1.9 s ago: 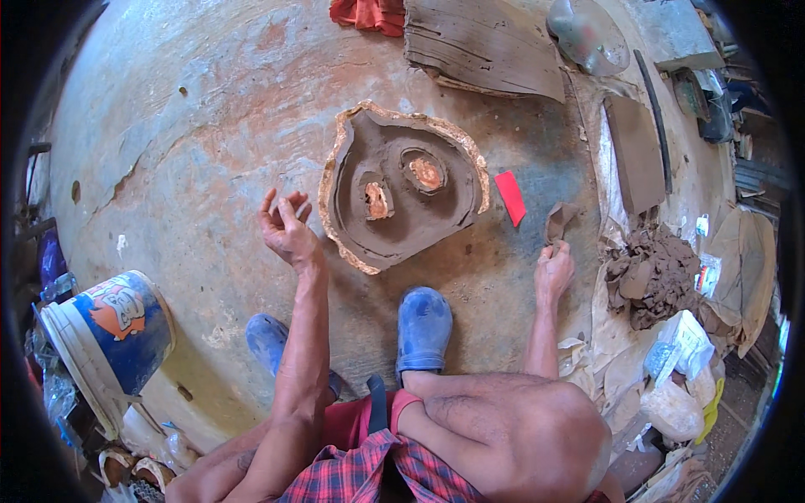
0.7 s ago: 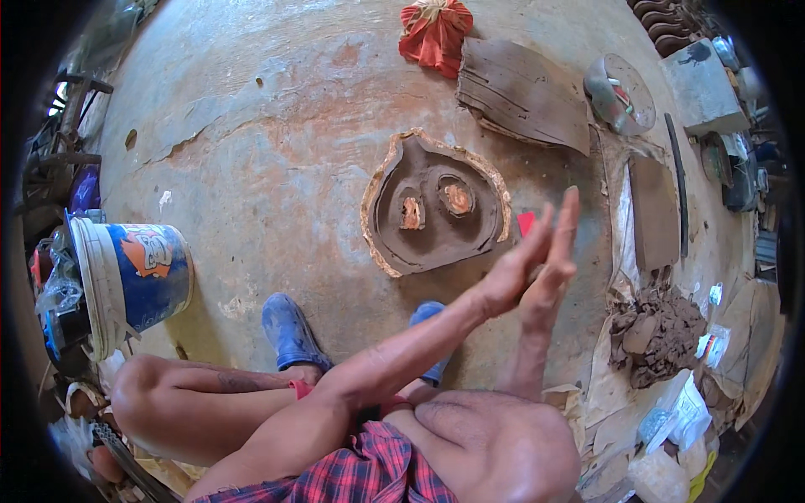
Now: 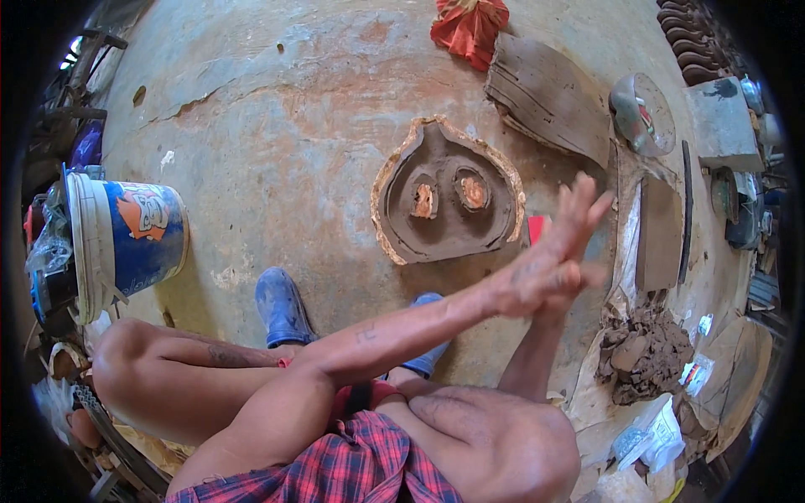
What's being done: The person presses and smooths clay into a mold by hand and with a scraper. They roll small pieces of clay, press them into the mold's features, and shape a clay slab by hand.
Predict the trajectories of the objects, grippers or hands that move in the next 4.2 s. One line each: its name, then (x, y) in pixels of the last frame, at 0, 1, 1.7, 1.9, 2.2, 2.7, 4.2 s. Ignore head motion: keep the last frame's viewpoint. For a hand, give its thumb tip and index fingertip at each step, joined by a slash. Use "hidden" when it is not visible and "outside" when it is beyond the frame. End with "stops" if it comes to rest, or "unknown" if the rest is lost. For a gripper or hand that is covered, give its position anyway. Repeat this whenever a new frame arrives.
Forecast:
rolled clay coil: hidden (512, 236) (508, 224) (511, 233) (508, 232) (454, 163) (436, 170)
left hand: (586, 281)/(595, 174) (506, 172)/(548, 173) (487, 181)/(554, 176) (471, 187)/(546, 180) (482, 185)/(537, 175) (365, 131)/(364, 114) (388, 163)/(392, 151)
right hand: (572, 264)/(593, 196) (555, 237)/(581, 184) (574, 218)/(604, 201) (563, 214)/(593, 196) (539, 215)/(587, 187) (469, 168)/(457, 139) (454, 189)/(446, 170)

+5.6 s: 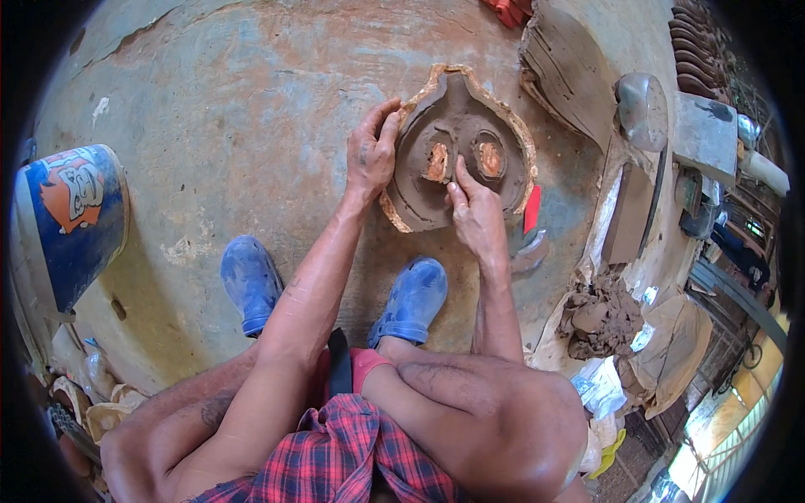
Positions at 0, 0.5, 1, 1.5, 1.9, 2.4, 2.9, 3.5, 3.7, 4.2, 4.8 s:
rolled clay coil: (453, 167) (451, 175) (443, 192) (436, 200) (426, 194) (417, 177) (417, 173) (417, 160) (418, 151) (423, 143) (415, 157)
left hand: (395, 114)/(397, 102) (389, 111)/(393, 101) (389, 142)/(377, 126) (431, 216)/(419, 199) (414, 207)/(407, 190) (396, 178)/(402, 154) (399, 159)/(413, 116) (394, 140)/(399, 109) (393, 139)/(395, 117) stops
right hand: (450, 189)/(459, 162) (443, 200)/(454, 170) (441, 209)/(442, 188) (464, 188)/(473, 146) (439, 200)/(429, 136) (423, 191)/(451, 127) (412, 179)/(470, 118) (413, 170)/(464, 115) (414, 165)/(461, 119) (422, 149)/(454, 126) (427, 127)/(451, 135)

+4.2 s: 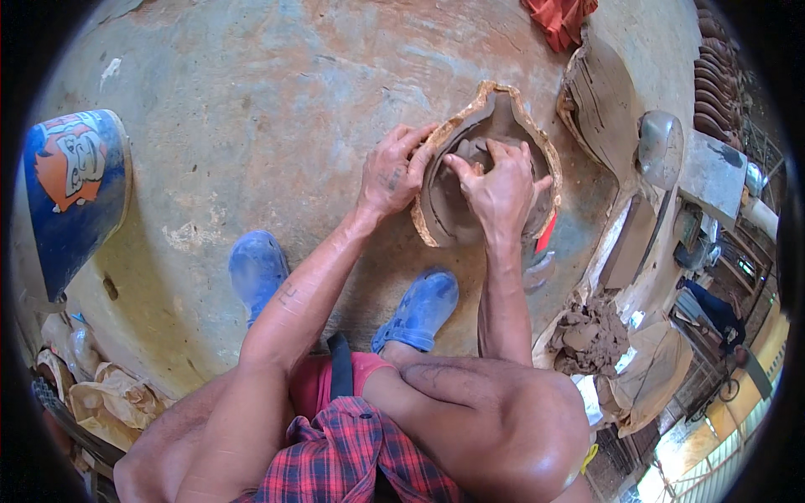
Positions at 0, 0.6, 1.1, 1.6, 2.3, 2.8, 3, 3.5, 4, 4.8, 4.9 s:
rolled clay coil: (463, 157) (453, 170) (455, 172) (455, 172) (455, 172) (455, 172) (455, 172) (455, 172) hidden hidden hidden
left hand: (429, 146)/(432, 127) (431, 147)/(433, 129) (436, 141)/(437, 126) (437, 137)/(436, 123) (424, 134)/(426, 121) (420, 132)/(423, 121) (421, 130)/(424, 119) (426, 132)/(429, 121) stops
right hand: (456, 160)/(490, 141) (465, 139)/(486, 149) (485, 136)/(502, 145) (532, 136)/(540, 132) (508, 191)/(493, 145) (477, 240)/(486, 194) (487, 228)/(489, 237) (487, 168)/(488, 147) (469, 190)/(465, 144) (511, 212)/(525, 213) (507, 195)/(530, 204)

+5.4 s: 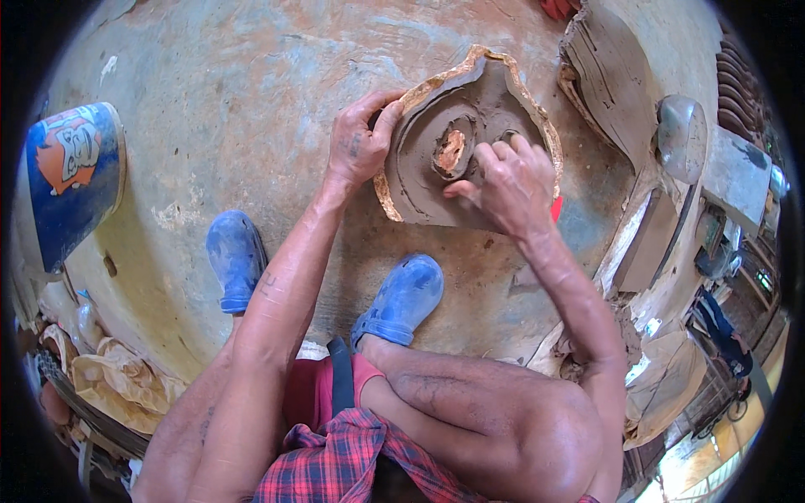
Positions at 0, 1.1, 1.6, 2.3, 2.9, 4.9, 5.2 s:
clay-lined plaster mold: (470, 146) (471, 163) (493, 166) (493, 166) (493, 166) (467, 151) (467, 155)
small clay bit: hidden (546, 263) (555, 211) (483, 193) (575, 181) (515, 114) (513, 114)
left hand: (396, 104)/(401, 93) (439, 54)/(439, 51) (439, 36)/(433, 21) (486, 179)/(491, 179) (394, 40)/(395, 43) (380, 61)/(381, 64) (381, 62)/(380, 66)
right hand: (450, 191)/(488, 164) (547, 248)/(547, 245) (552, 200)/(555, 187) (483, 207)/(499, 177) (556, 166)/(560, 156) (517, 120)/(531, 121) (516, 120)/(522, 111)

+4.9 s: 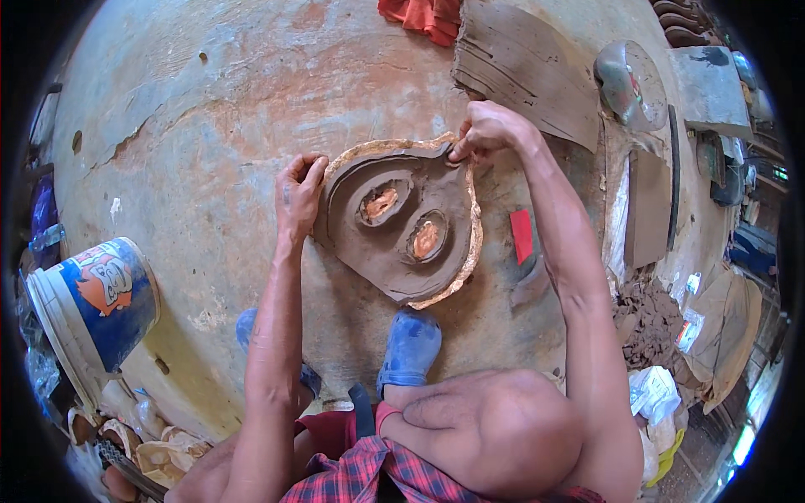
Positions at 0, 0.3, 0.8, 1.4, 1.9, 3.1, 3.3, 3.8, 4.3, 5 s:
clay-lined plaster mold: (401, 220) (403, 222) (396, 223) (398, 224) (400, 223) (407, 220) (402, 220) (405, 217) (408, 215) (422, 223)
left hand: (324, 162)/(328, 163) (326, 162)/(329, 164) (325, 161)/(330, 162) (325, 164)/(329, 165) (327, 164)/(331, 166) (327, 161)/(331, 161) (325, 162)/(328, 160) (326, 162)/(329, 162) (309, 197)/(312, 199) (428, 209)/(428, 190)
right hand: (457, 163)/(472, 157) (456, 163)/(463, 151) (430, 195)/(468, 146) (444, 177)/(468, 150) (450, 175)/(475, 155) (467, 144)/(473, 142) (496, 128)/(493, 122) (488, 162)/(477, 145) (519, 241)/(524, 243) (530, 276)/(556, 273)

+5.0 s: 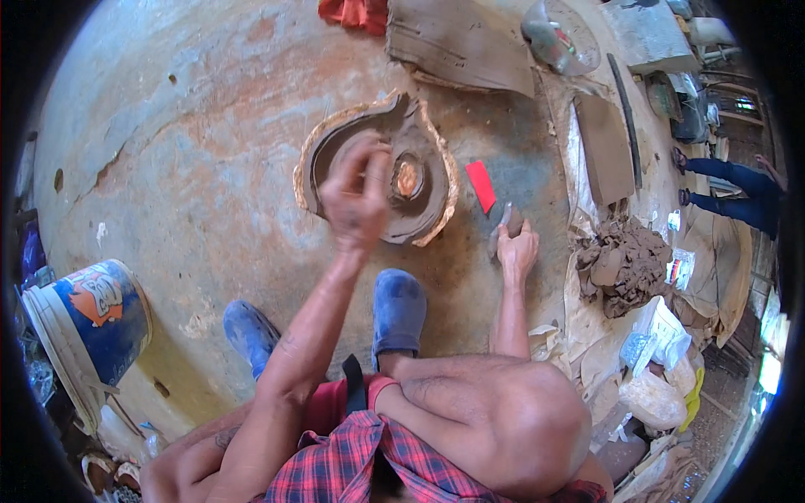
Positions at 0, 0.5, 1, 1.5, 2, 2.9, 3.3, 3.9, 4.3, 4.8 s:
clay-lined plaster mold: (381, 171) (381, 171) (381, 171) (379, 172) (372, 168) (109, 345) (347, 171) (380, 160) stops
red plastic scraper: (481, 186) (481, 186) (481, 186) (480, 173) (336, 153) (315, 174) (351, 220) (414, 148) (498, 171) (502, 188)
flat clay scrap: (506, 229) (542, 236) (605, 262) hidden hidden hidden hidden hidden hidden hidden
thin clay trimming strip: hidden hidden hidden hidden hidden hidden (330, 247) (372, 228) (367, 228) (478, 217)
left hand: (381, 158)/(378, 142) (522, 220)/(527, 205) (357, 209)/(341, 220) (357, 200)/(336, 209) (352, 181)/(332, 186) (175, 441)/(176, 439) (362, 233)/(367, 230) (387, 234)/(391, 228) (341, 225)/(359, 228) (484, 224)/(476, 231)
right hand: (501, 226)/(527, 220) (533, 237)/(545, 222) (603, 241)/(617, 237) (482, 182)/(490, 171) (358, 153)/(373, 140) (347, 165)/(341, 162) (372, 204)/(366, 203) (429, 151)/(429, 144) (503, 159)/(509, 155) (473, 226)/(483, 183)

